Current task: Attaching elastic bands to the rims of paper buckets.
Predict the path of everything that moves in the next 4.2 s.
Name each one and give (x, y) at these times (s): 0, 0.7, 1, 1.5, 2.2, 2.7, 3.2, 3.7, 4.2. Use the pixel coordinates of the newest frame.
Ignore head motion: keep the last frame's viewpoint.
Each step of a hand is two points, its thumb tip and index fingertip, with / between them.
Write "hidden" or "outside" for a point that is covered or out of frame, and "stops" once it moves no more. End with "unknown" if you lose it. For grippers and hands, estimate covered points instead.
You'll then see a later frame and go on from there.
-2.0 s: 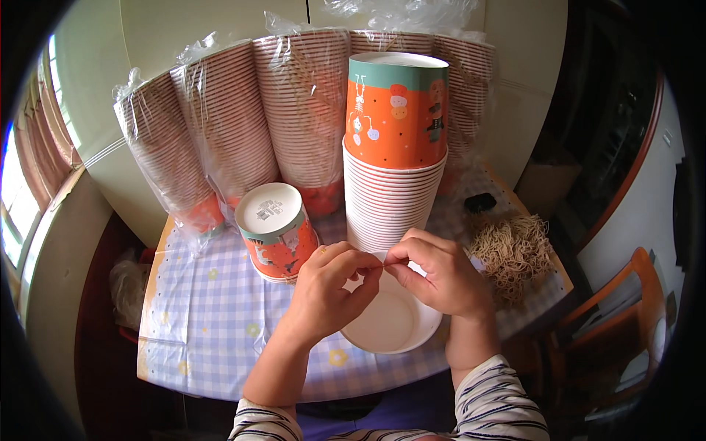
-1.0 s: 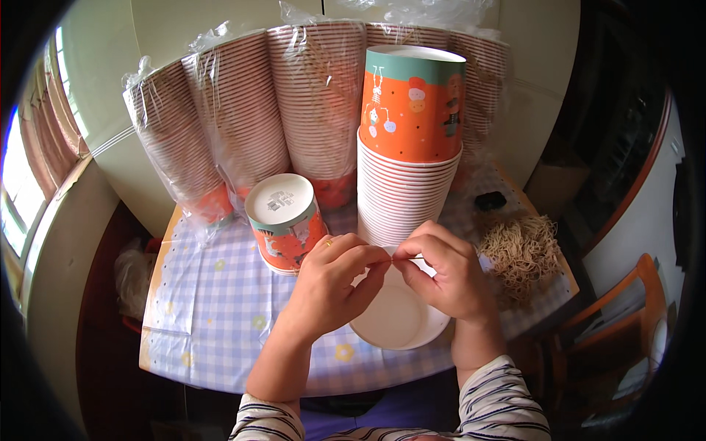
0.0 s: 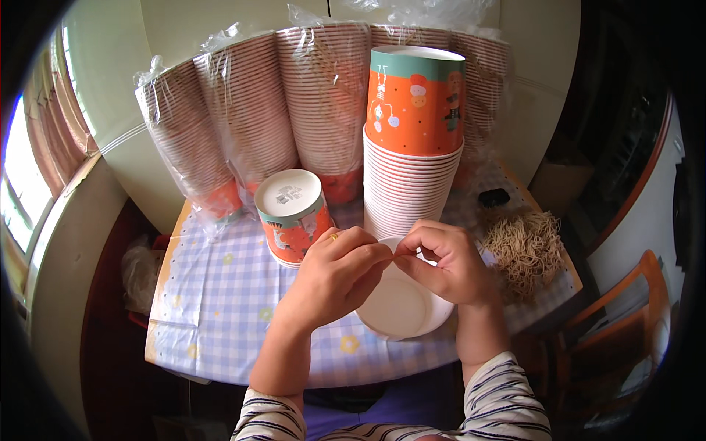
orange paper bucket with white interior: (404, 300) (404, 300) (404, 300) (404, 300) (404, 300) (404, 300) (393, 282) (355, 257) (348, 254)
tan elastic band: (394, 258) (366, 250) (366, 252) (366, 251) (365, 253) (380, 257) (368, 290) (350, 299) (344, 313)
left hand: (381, 264)/(387, 250) (352, 257)/(358, 252) (356, 258)/(361, 252) (356, 258)/(363, 252) (360, 260)/(365, 256) (351, 255)/(355, 256) (327, 260)/(331, 263) (340, 316)/(341, 320) (349, 320)/(351, 325)
right hand: (400, 261)/(401, 254) (379, 258)/(383, 259) (377, 257)/(381, 255) (375, 257)/(378, 255) (373, 256)/(375, 255) (394, 268)/(393, 249) (388, 353)/(390, 341) (366, 314)/(365, 309) (349, 321)/(349, 315)

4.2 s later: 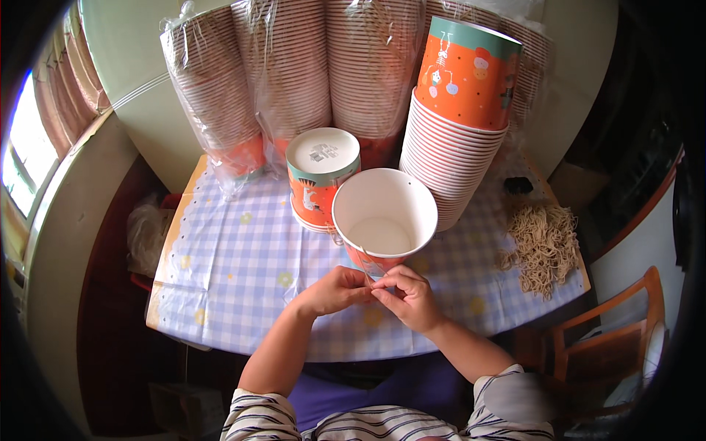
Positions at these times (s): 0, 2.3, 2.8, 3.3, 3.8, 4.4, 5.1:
tan elastic band: (371, 283) (376, 273) (378, 272) (375, 271) (368, 273) stops
right hand: (376, 292)/(376, 285) (379, 295)/(382, 296) (388, 287)/(383, 293) (387, 288)/(373, 295) (383, 288)/(381, 288) (378, 276)/(378, 272) (375, 271)/(373, 264)

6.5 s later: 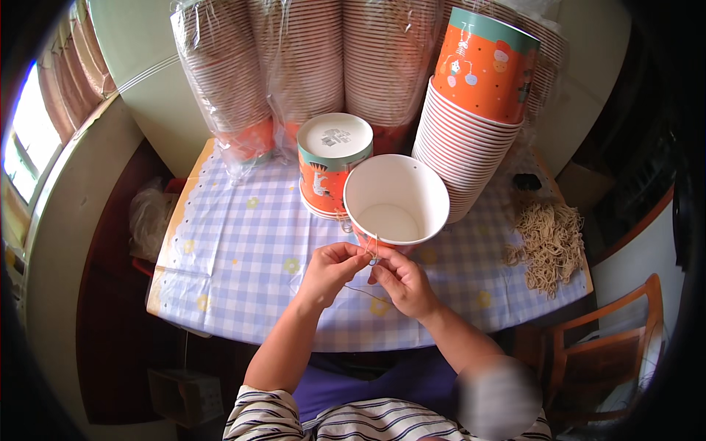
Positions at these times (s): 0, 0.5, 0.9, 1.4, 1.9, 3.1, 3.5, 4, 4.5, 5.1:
right hand: (374, 270)/(366, 248) (375, 270)/(376, 266) (377, 270)/(376, 266) (379, 267)/(378, 262) (379, 273)/(380, 268) (382, 267)/(377, 265) (381, 263)/(374, 262) (380, 268)/(384, 260) (380, 273)/(384, 263) (377, 254)/(378, 248)

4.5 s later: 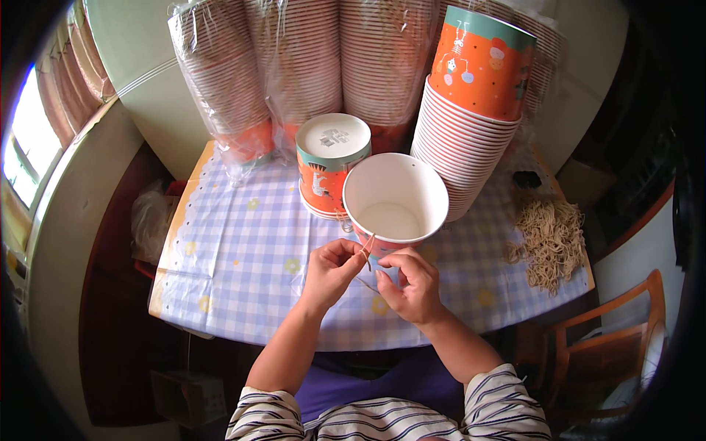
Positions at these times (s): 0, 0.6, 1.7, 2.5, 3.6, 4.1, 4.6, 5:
right hand: (381, 272)/(385, 262) (377, 253)/(379, 247) (382, 250)/(373, 248) (383, 249)/(373, 247) (379, 248)/(374, 249) stops

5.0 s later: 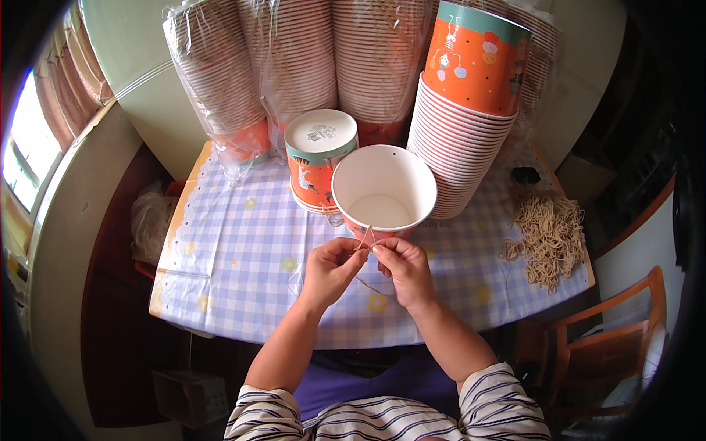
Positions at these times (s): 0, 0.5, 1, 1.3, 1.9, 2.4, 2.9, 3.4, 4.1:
left hand: (366, 253)/(364, 247) (362, 248)/(361, 247) (363, 250)/(365, 251) (355, 249)/(362, 250) (358, 251)/(361, 255) (355, 254)/(359, 256) (352, 256)/(356, 258) (362, 263)/(365, 266) (361, 279)/(357, 281)
right hand: (377, 247)/(373, 249) (378, 247)/(373, 246) (375, 248)/(368, 246) (376, 247)/(371, 245) (376, 246)/(371, 245) (377, 245)/(373, 244) (377, 244)/(374, 245) (379, 243)/(375, 244) (361, 263)/(359, 264)

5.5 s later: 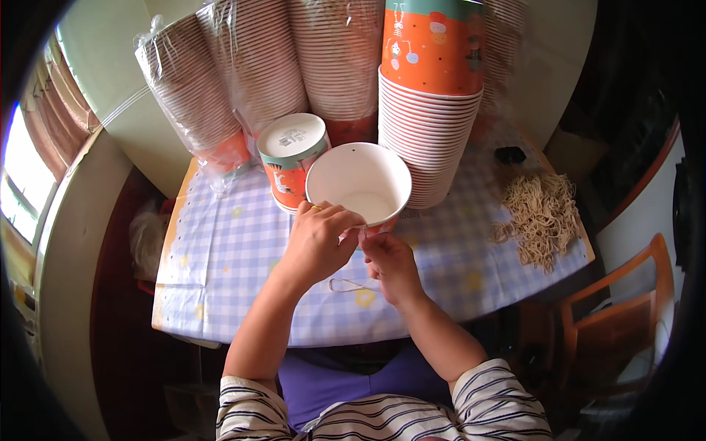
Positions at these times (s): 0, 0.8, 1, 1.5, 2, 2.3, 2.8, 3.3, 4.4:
orange paper bucket with white interior: (359, 189) (358, 190) (360, 190) (360, 190) (361, 190) (361, 191) (362, 191) (362, 191) (375, 206)
tan elastic band: (353, 283) (356, 284) (356, 284) (355, 284) (356, 284) (356, 284) (355, 284) (356, 284) (393, 262)
left hand: (352, 233)/(359, 227) (355, 233)/(364, 212) (356, 235)/(368, 214) (351, 233)/(366, 211) (354, 237)/(365, 218) (355, 237)/(366, 218) (355, 233)/(365, 219) (353, 233)/(363, 221) (349, 271)/(354, 284)
right hand: (365, 241)/(364, 244) (359, 244)/(357, 249) (361, 247)/(359, 251) (366, 242)/(363, 245) (361, 242)/(359, 248) (361, 244)/(361, 247) (362, 244)/(360, 247) (363, 242)/(360, 247) (448, 219)/(435, 231)

